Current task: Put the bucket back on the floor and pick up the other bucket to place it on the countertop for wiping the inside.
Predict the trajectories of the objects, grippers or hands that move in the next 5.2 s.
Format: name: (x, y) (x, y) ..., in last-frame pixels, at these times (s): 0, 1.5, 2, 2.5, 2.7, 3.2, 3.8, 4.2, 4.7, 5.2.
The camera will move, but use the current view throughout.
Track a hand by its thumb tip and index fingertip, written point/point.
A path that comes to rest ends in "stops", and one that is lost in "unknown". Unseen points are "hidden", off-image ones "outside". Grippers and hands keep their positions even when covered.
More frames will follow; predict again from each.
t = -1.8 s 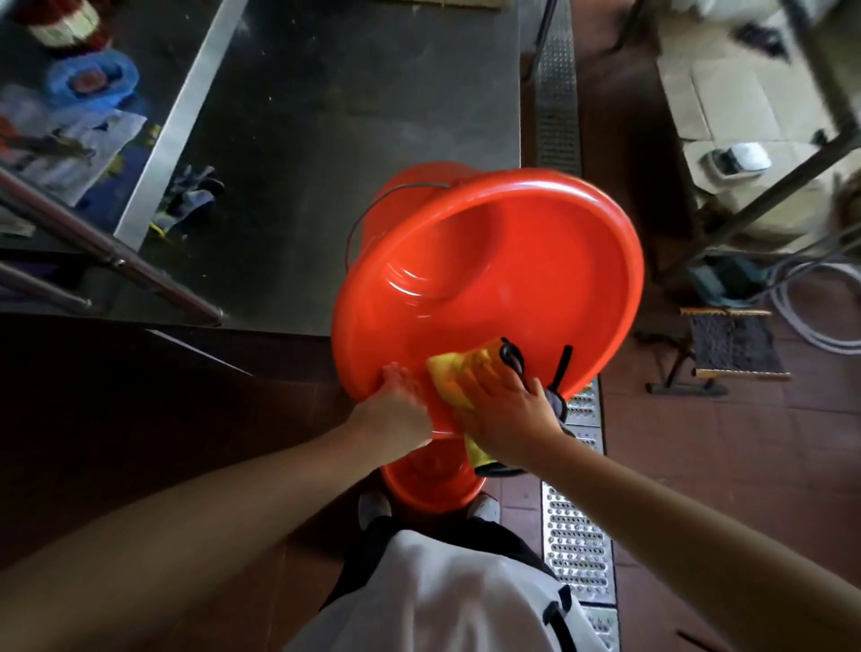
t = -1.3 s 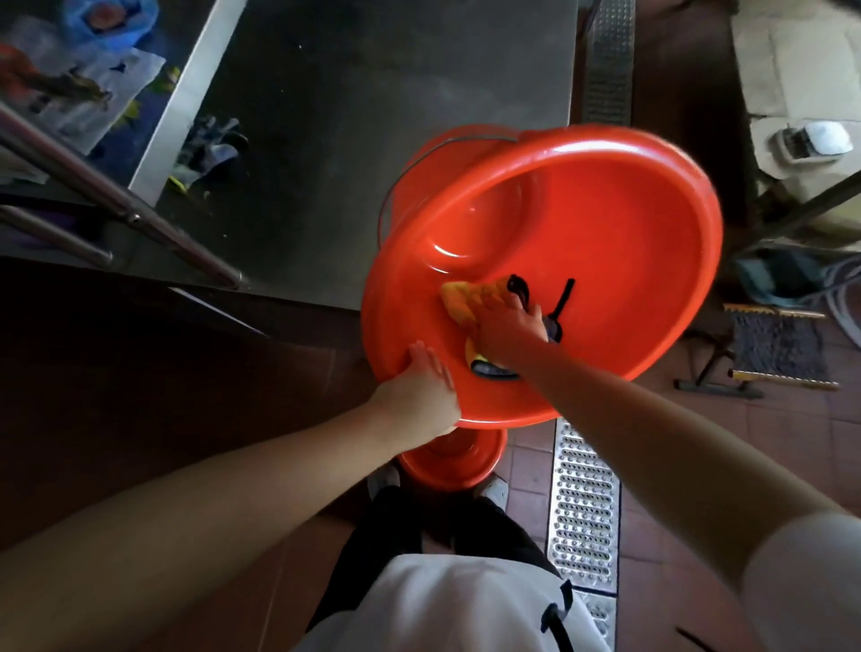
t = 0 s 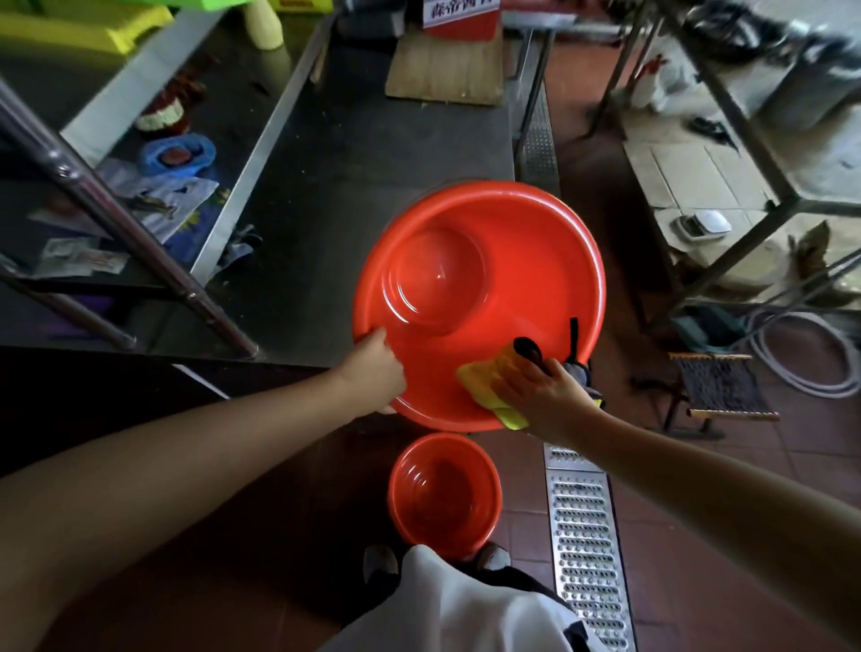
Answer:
large red bucket with wire handle: (480, 304) (502, 323) (496, 324) (490, 322) (494, 324) (497, 332) (508, 323) (509, 319) (500, 327) (482, 309)
yellow cloth with black trim: (514, 384) (500, 385) (472, 382) (468, 348) (463, 347) (489, 415) (478, 373) (468, 353) (498, 413) (511, 392)
left hand: (393, 402)/(377, 379) (460, 424)/(451, 390) (448, 420)/(441, 388) (447, 421)/(426, 409) (429, 440)/(418, 407) (441, 452)/(423, 415) (441, 419)/(443, 395) (434, 422)/(423, 407) (454, 443)/(436, 412) (418, 426)/(392, 396)
right hand: (538, 434)/(516, 392) (482, 396)/(473, 364) (456, 389)/(451, 357) (457, 350)/(448, 339) (452, 348)/(445, 337) (472, 422)/(470, 389) (461, 378)/(456, 351) (454, 360)/(448, 338) (480, 425)/(470, 391) (522, 445)/(505, 400)

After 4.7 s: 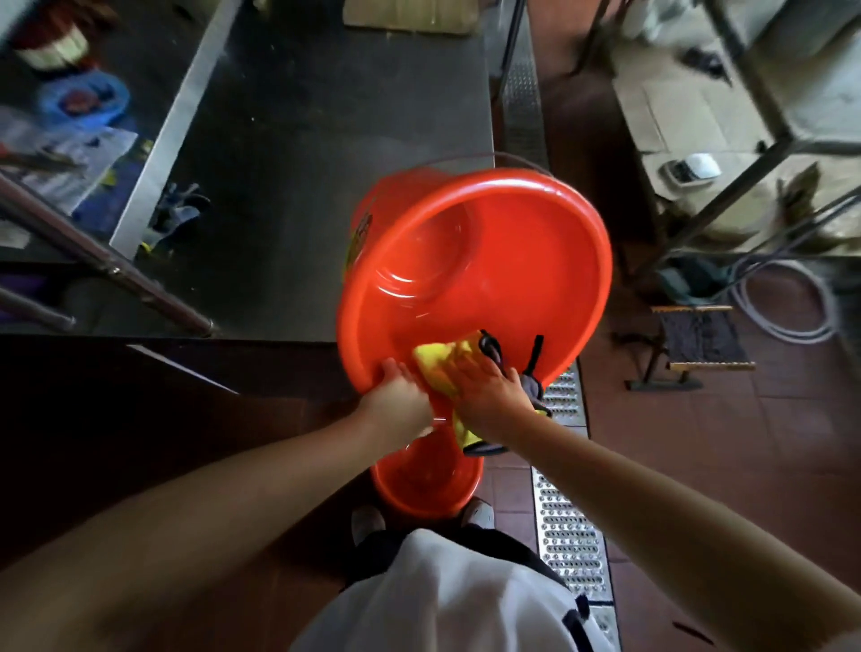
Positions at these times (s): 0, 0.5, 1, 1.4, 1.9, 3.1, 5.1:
large red bucket with wire handle: (471, 293) (450, 274) (438, 265) (456, 275) (463, 285) (473, 287) (461, 279)
yellow cloth with black trim: (471, 384) (484, 363) (477, 360) (471, 370) (482, 336) (443, 311) (448, 385)
left hand: (424, 419)/(405, 387) (382, 405)/(353, 374) (440, 409)/(413, 345) (435, 410)/(402, 359) (424, 410)/(397, 368) (422, 432)/(381, 378) (397, 424)/(372, 393)
right hand: (452, 399)/(441, 362) (495, 418)/(478, 371) (477, 404)/(466, 369) (449, 381)/(447, 346) (464, 348)/(454, 316) (426, 317)/(423, 300) (426, 438)/(414, 349)

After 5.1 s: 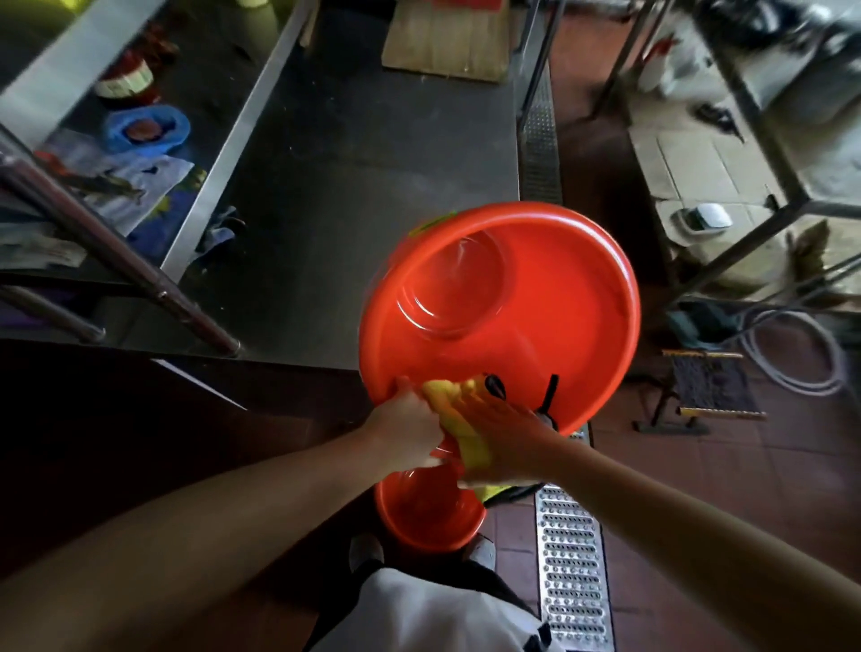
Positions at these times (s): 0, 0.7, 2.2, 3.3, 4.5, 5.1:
large red bucket with wire handle: (495, 323) (468, 306) (489, 326) (483, 328) (485, 310) (474, 302)
yellow cloth with black trim: (478, 428) (494, 393) (488, 367) (487, 430) (487, 411) (505, 391)
left hand: (424, 464)/(400, 429) (431, 448)/(416, 377) (438, 436)/(416, 404) (445, 460)/(422, 426) (448, 455)/(415, 429) (388, 413)/(370, 366)
right hand: (454, 481)/(446, 389) (521, 446)/(493, 402) (474, 375)/(462, 347) (459, 440)/(457, 395) (453, 410)/(445, 373) (541, 435)/(508, 396)

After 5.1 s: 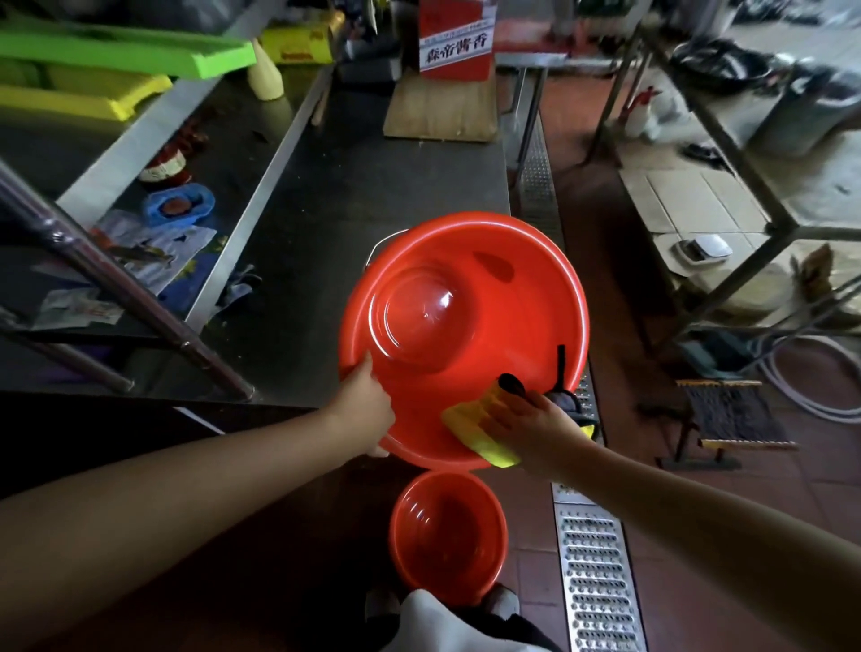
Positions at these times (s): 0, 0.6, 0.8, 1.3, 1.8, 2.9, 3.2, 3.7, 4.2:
large red bucket with wire handle: (464, 337) (470, 348) (471, 357) (482, 356) (480, 357) (484, 358) (494, 353) (482, 354) (461, 359)
yellow cloth with black trim: (500, 422) (494, 438) (492, 431) (493, 400) (463, 395) (477, 424) (459, 386) (479, 452) (502, 435)
left hand: (386, 445)/(369, 401) (458, 485)/(417, 461) (444, 482)/(414, 438) (448, 477)/(422, 425) (429, 467)/(411, 431) (428, 465)/(421, 437) (418, 474)/(402, 448) (439, 488)/(417, 455) (370, 447)/(356, 417)
right hand: (538, 463)/(504, 426) (460, 453)/(458, 414) (468, 431)/(458, 402) (474, 403)/(467, 381) (447, 396)/(440, 382) (459, 423)/(451, 392) (445, 389)/(438, 371) (446, 474)/(439, 416) (528, 469)/(501, 440)

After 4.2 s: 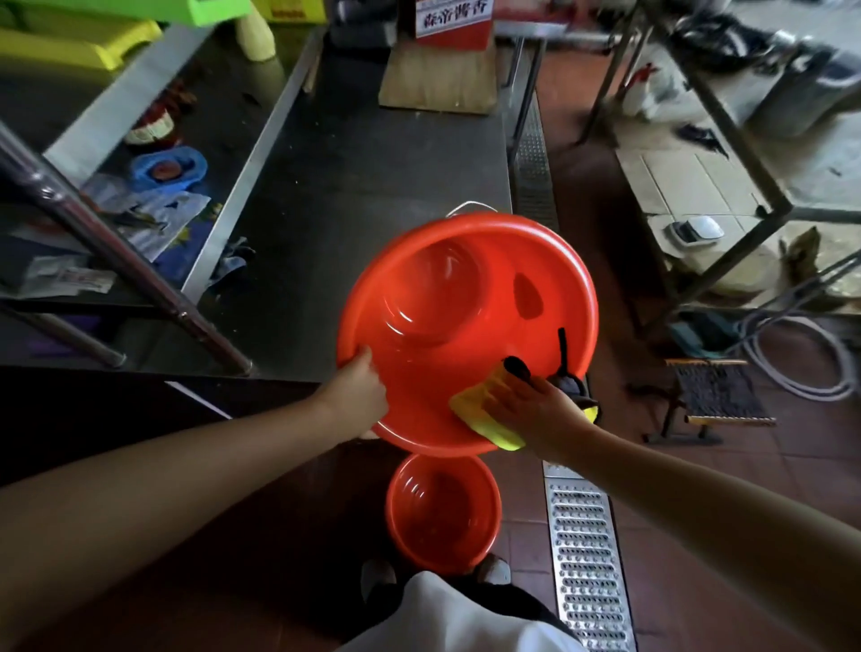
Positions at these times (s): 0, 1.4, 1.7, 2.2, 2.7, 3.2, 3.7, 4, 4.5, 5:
large red bucket with wire handle: (467, 332) (486, 330) (487, 327) (493, 329) (481, 340) (497, 341) (484, 326) (487, 320) (466, 314) (473, 324)
yellow cloth with black trim: (506, 407) (492, 377) (494, 363) (462, 357) (496, 432) (469, 385) (466, 374) (488, 424) (507, 394) (487, 413)
left hand: (375, 418)/(361, 389) (439, 439)/(421, 400) (429, 436)/(403, 423) (422, 450)/(406, 415) (445, 453)/(426, 416) (422, 459)/(405, 421) (437, 449)/(421, 410) (445, 455)/(410, 429) (406, 430)/(385, 385) (457, 447)/(422, 414)
right hand: (531, 439)/(504, 412) (473, 387)/(460, 356) (478, 370)/(464, 349) (446, 359)/(438, 344) (475, 439)/(465, 402) (456, 384)/(443, 362) (449, 385)/(433, 359) (478, 479)/(459, 397) (540, 431)/(508, 400) (458, 427)/(448, 390)

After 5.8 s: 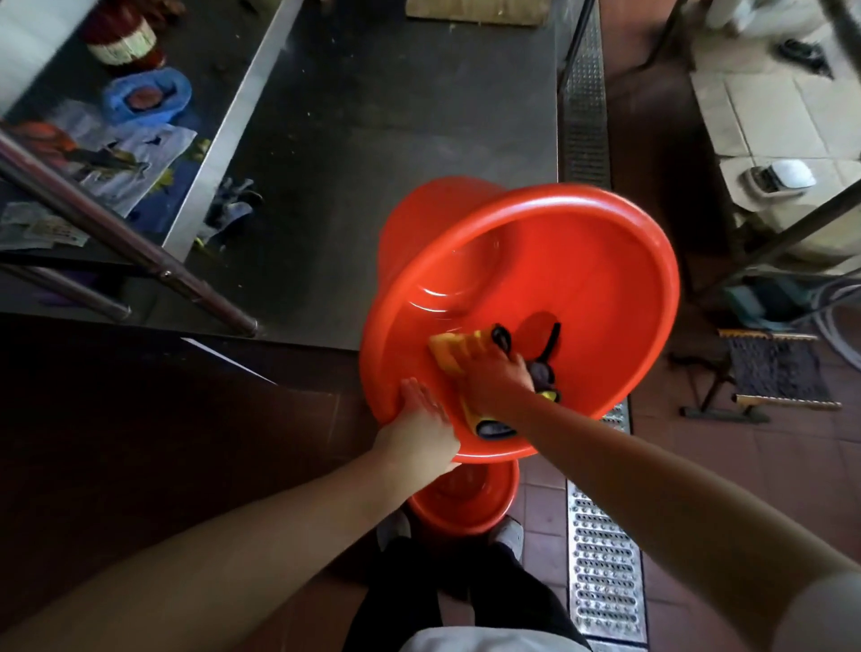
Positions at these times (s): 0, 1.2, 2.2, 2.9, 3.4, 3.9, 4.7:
large red bucket with wire handle: (514, 315) (511, 302) (510, 309) (499, 276) (431, 230) stops
yellow cloth with black trim: (487, 376) (509, 423) (478, 350) (488, 290) (429, 276) (435, 269) (436, 261)
left hand: (452, 437)/(440, 388) (455, 457)/(429, 421) (429, 461)/(402, 409) (458, 436)/(429, 400) (457, 341)/(447, 306) (401, 282)/(391, 230) (352, 195)/(357, 142)
right hand: (462, 377)/(452, 340) (477, 418)/(467, 372) (461, 354)/(449, 329) (460, 309)/(442, 264) (472, 290)/(465, 258) (455, 254)/(450, 217) (421, 292)/(415, 253)

